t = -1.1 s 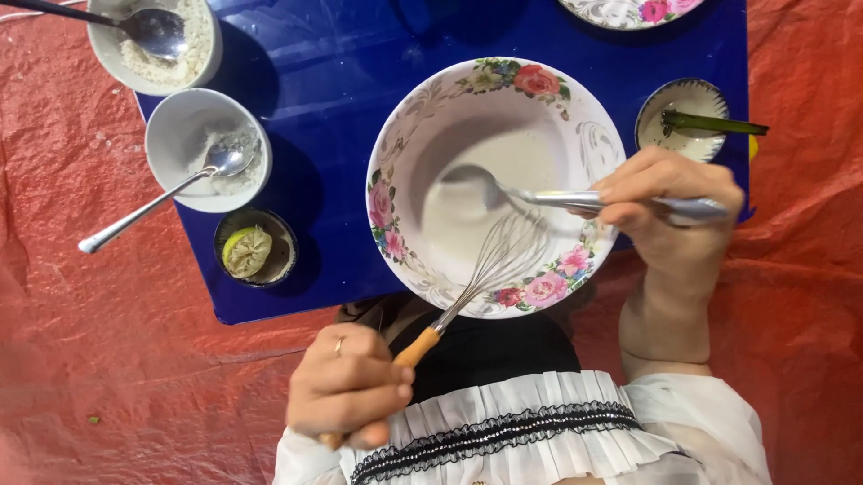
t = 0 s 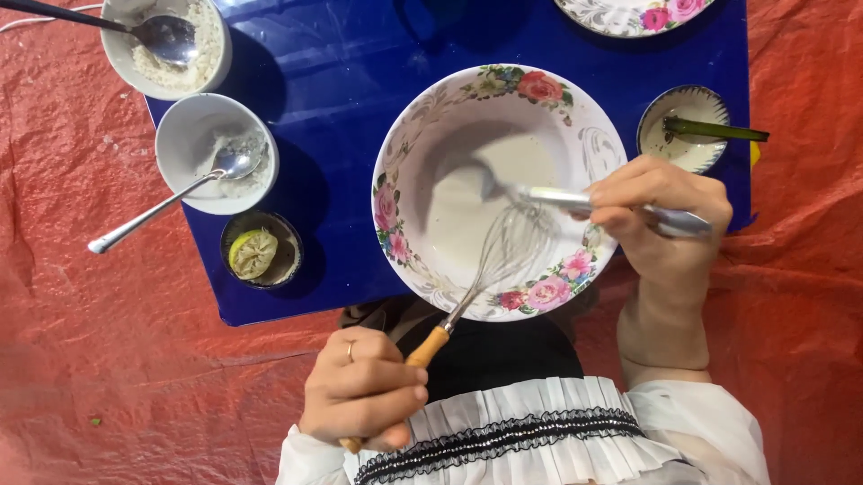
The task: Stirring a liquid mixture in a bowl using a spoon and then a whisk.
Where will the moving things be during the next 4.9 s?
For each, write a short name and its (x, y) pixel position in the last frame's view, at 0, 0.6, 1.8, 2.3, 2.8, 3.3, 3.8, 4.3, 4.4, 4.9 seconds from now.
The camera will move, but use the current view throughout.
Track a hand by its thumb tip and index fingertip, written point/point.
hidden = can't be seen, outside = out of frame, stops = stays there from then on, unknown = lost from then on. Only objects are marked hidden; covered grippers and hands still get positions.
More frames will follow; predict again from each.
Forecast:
wire whisk with wooden handle: (453, 318) (420, 320) (397, 290) (436, 270) (413, 339) (428, 341) (474, 258) (416, 330) (440, 338) (401, 302)
large metal spoon: (573, 201) (611, 175) (604, 298) (599, 289) (641, 246) (583, 210) (572, 282) (621, 213) (583, 207) (630, 257)
left hand: (401, 437)/(423, 400) (353, 444)/(381, 401) (355, 429)/(374, 375) (412, 383)/(427, 337) outside/(399, 441) outside/(404, 439) (424, 382)/(447, 334) (382, 446)/(398, 434) (421, 436)/(420, 442) (366, 447)/(379, 398)
right hand: (596, 213)/(594, 210) (660, 178)/(647, 179) (622, 365)/(628, 326) (626, 345)/(628, 313) (699, 269)/(678, 260) (637, 270)/(600, 215) (654, 345)/(603, 293) (668, 267)/(640, 222) (614, 263)/(589, 220) (696, 324)/(651, 281)

